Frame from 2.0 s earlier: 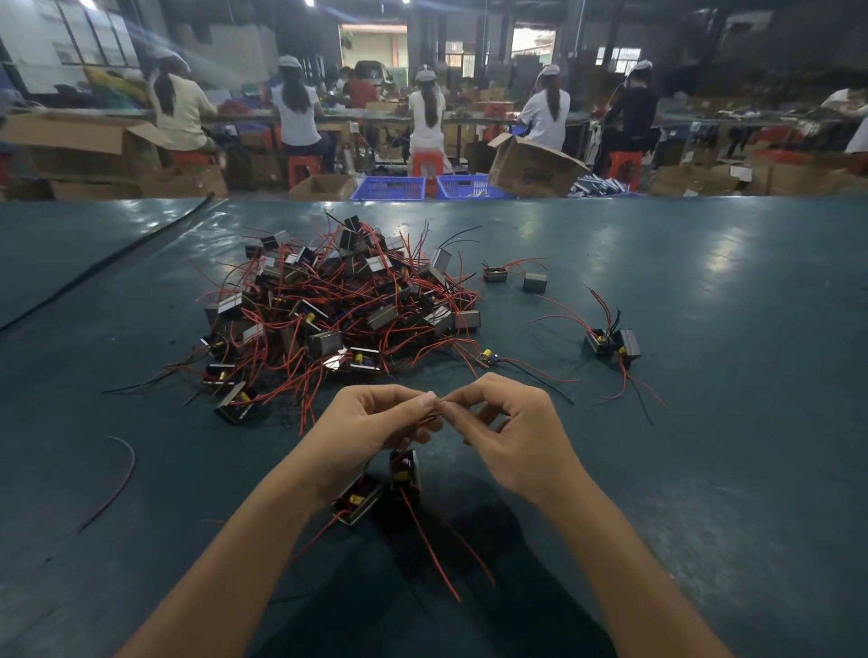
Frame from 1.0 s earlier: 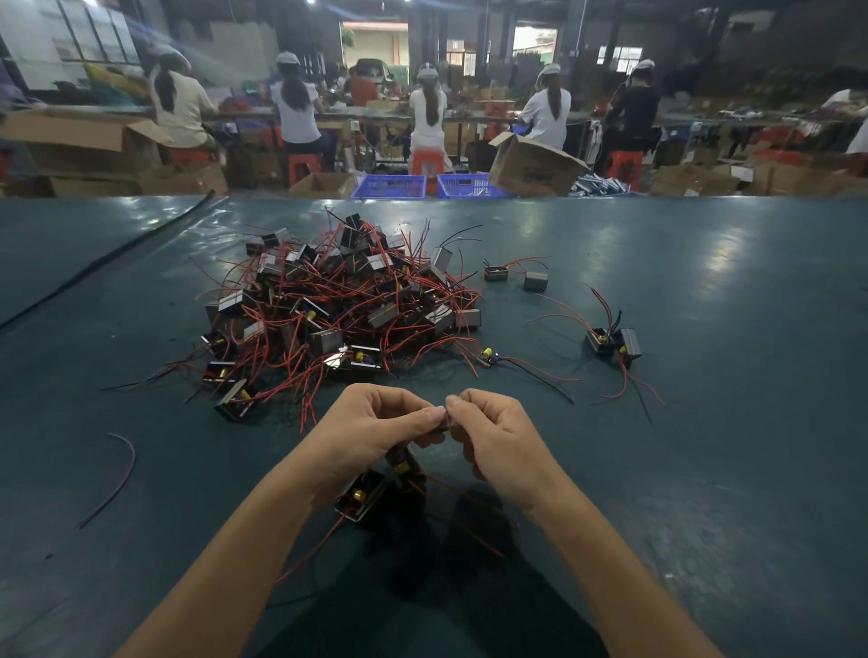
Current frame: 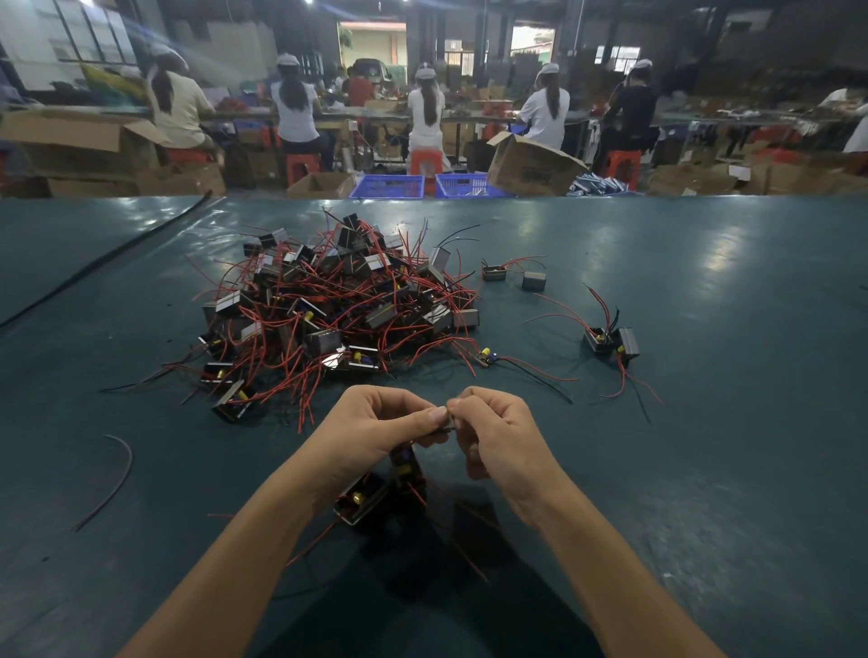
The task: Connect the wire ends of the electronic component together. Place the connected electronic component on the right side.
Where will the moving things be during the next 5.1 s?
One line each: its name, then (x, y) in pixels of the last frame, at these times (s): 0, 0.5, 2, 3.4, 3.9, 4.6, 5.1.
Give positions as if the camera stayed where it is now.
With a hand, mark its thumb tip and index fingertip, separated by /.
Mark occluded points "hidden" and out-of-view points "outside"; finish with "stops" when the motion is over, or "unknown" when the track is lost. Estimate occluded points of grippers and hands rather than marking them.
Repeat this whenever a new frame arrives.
pair of black wired modules: (381, 486) (382, 484) (372, 473) (598, 362) stops
black module with red wires: (437, 316) (437, 316) (437, 316) (437, 316) (432, 318) (504, 339) (442, 402)
left hand: (447, 416)/(452, 421) (438, 415)/(446, 420) (363, 343)/(403, 362) (379, 380)/(397, 407) (376, 379)/(396, 404) (385, 382)/(404, 412) (417, 385)/(438, 393)
right hand: (446, 400)/(462, 435) (441, 393)/(441, 429) (324, 510)/(398, 456) (433, 356)/(440, 339) (424, 331)/(429, 309) (484, 327)/(492, 309) (466, 378)/(428, 393)

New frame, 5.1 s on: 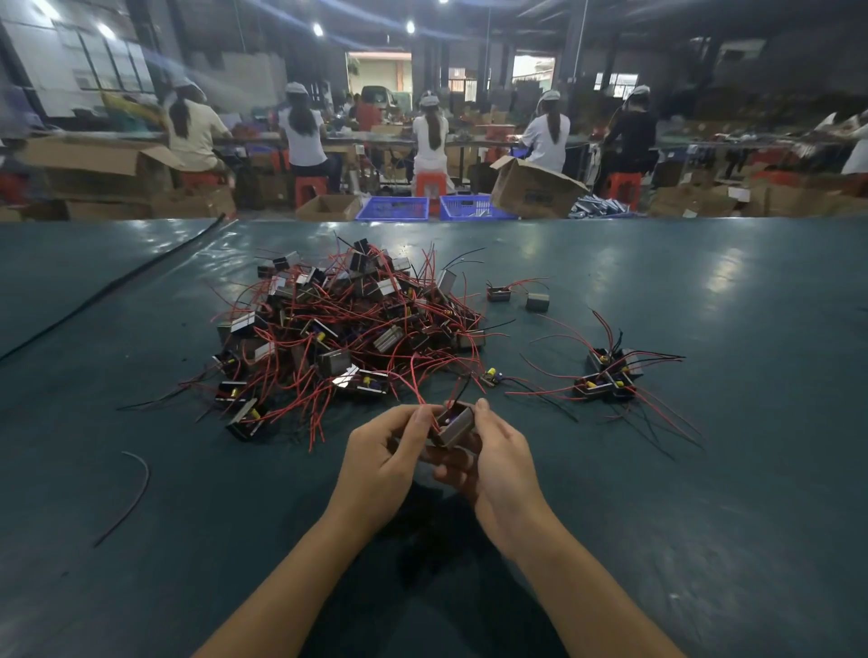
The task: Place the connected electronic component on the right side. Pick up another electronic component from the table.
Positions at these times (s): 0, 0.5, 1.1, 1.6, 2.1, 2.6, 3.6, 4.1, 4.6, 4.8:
black module with red wires: (453, 423) (429, 436) (425, 438) (423, 451) (427, 452) (398, 449) (382, 438) (382, 442) (421, 469) (434, 459)
black module with red wires: hidden hidden hidden hidden hidden (441, 338) (513, 402) (485, 431) (502, 440) (496, 440)
left hand: (427, 406)/(447, 413) (407, 400)/(422, 420) (401, 400)/(415, 415) (403, 427)/(407, 387) (429, 435)/(439, 416) (402, 415)/(406, 401) (406, 423)/(415, 412) (412, 425)/(417, 422) (424, 418)/(427, 417) (420, 411)/(424, 411)
right hand: (474, 399)/(437, 413) (461, 415)/(440, 422) (461, 401)/(446, 410) (436, 419)/(430, 419) (448, 416)/(439, 424) (425, 333)/(434, 321) (526, 405)/(502, 388) (490, 412)/(493, 427) (468, 416)/(471, 394) (465, 416)/(459, 407)

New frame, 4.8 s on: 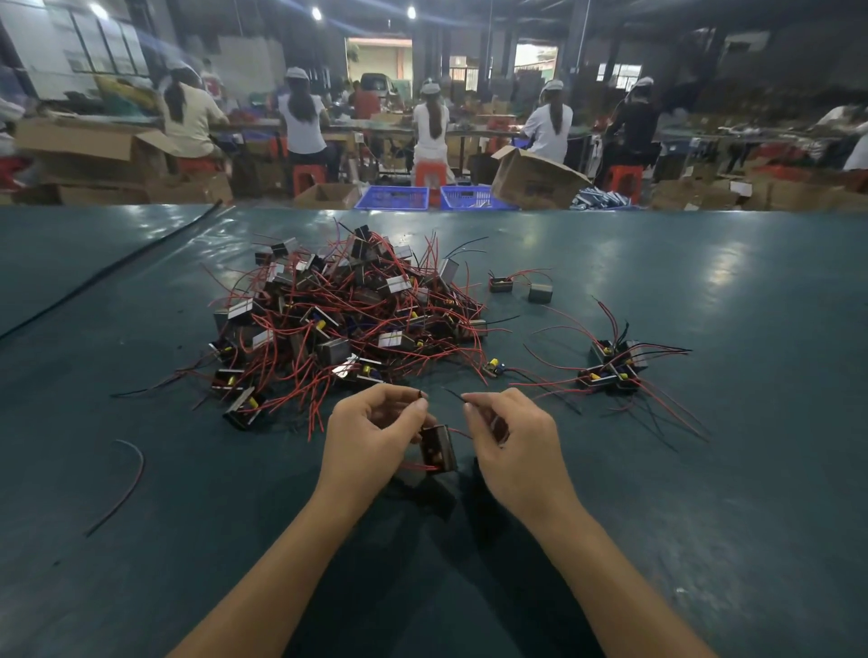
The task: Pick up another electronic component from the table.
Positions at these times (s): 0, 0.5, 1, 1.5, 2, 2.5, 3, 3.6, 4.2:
black module with red wires: (437, 449) (452, 462) (450, 471) stops
black module with red wires: (499, 431) (491, 441) (490, 438) (478, 445) (474, 451) (480, 450) stops
left hand: (422, 401)/(427, 401) (425, 411)/(430, 423) (436, 409)/(441, 411) (437, 423)/(436, 423) (431, 413)/(435, 422) (432, 413)/(429, 413) (432, 408)/(432, 406) (431, 411)/(428, 395) (431, 412)/(435, 400)
right hand: (468, 407)/(462, 397) (459, 403)/(454, 414) (461, 408)/(457, 413) (449, 416)/(440, 426) (444, 425)/(445, 446) (451, 420)/(445, 437) (454, 425)/(441, 418) (452, 422)/(441, 424) (447, 422)/(439, 430)

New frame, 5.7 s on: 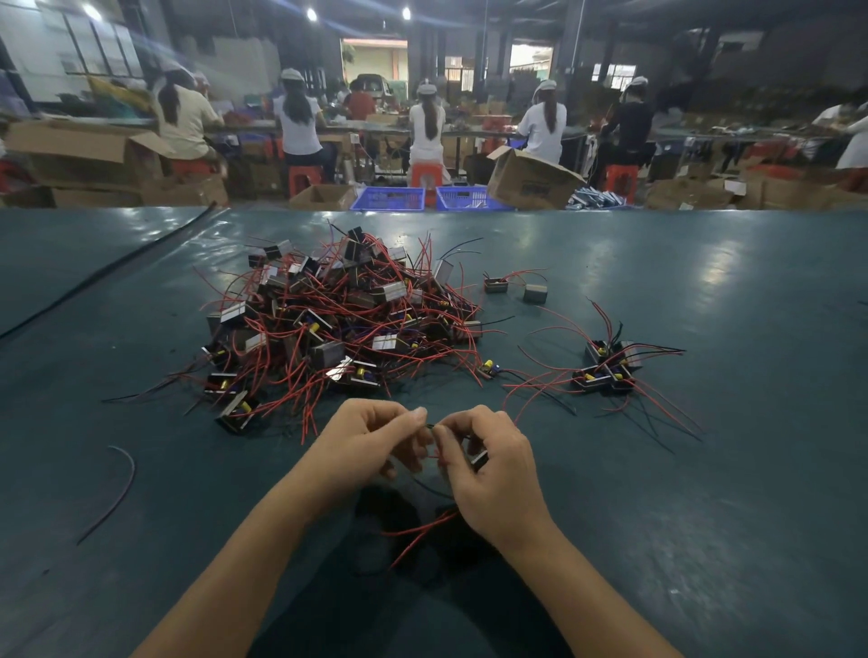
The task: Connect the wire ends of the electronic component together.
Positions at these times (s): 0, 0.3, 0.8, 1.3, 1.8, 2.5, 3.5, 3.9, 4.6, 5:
black module with red wires: hidden hidden hidden (458, 470) (459, 472) (459, 475) (452, 471) (419, 467) (419, 458) (421, 451)
black module with red wires: (476, 454) (484, 454) (479, 451) (490, 448) (477, 451) (487, 450) (486, 467) (471, 467) (455, 471) (459, 469)
left hand: (430, 406)/(430, 444) (436, 432)/(441, 418) (428, 408)/(420, 430) (434, 415)/(438, 405) (428, 411)/(424, 439) (434, 419)/(428, 424) (403, 412)/(408, 435) (381, 405)/(384, 428) (416, 432)/(408, 410) (419, 423)/(417, 396)
right hand: (438, 429)/(436, 439) (437, 425)/(434, 442) (439, 427)/(439, 436) (446, 418)/(444, 427) (436, 424)/(438, 436) (443, 423)/(444, 436) (494, 412)/(484, 411) (493, 412)/(488, 418) (436, 452)/(420, 440) (437, 434)/(427, 423)

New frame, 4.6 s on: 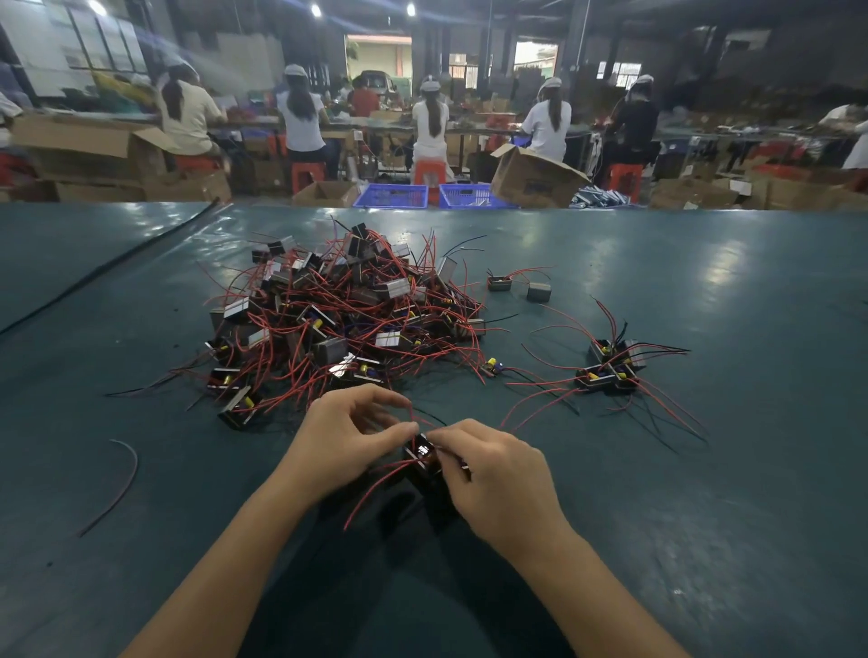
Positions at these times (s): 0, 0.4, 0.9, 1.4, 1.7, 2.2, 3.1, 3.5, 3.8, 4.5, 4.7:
black module with red wires: (458, 469) (462, 468) (468, 465) (481, 458) (478, 459) (478, 459) hidden hidden hidden hidden hidden
left hand: (419, 430)/(411, 407) (422, 421)/(421, 394) (410, 402)/(419, 399) (407, 405)/(420, 402) (409, 407)/(417, 401) (414, 411)/(424, 413) (420, 413)/(416, 426) (423, 417)/(410, 418) (419, 417)/(416, 413) (424, 416)/(435, 398) (417, 408)/(423, 381)
right hand: (439, 450)/(423, 438) (441, 432)/(430, 421) (455, 420)/(445, 413) (456, 419)/(444, 414) (451, 425)/(435, 409) (450, 424)/(436, 413) (414, 433)/(419, 417) (423, 426)/(424, 424) (424, 421)/(427, 425) (428, 425)/(431, 424) (434, 426)/(433, 419)

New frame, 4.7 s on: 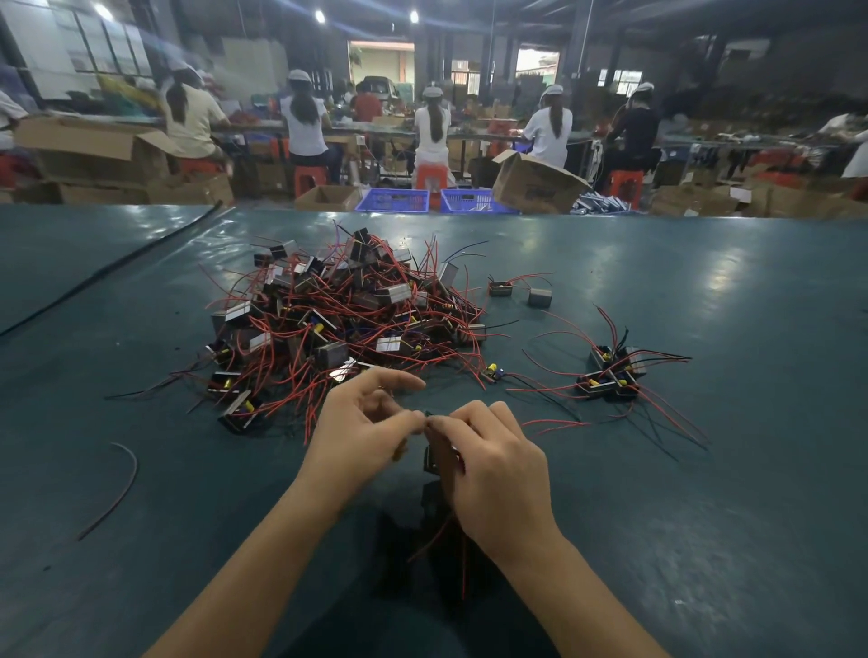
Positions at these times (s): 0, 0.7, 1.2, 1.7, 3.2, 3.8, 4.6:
left hand: (418, 414)/(423, 387) (424, 425)/(428, 412) (429, 418)/(427, 422) (422, 412)/(420, 434) (426, 423)/(427, 403) (426, 424)/(425, 407) (425, 398)/(420, 436)

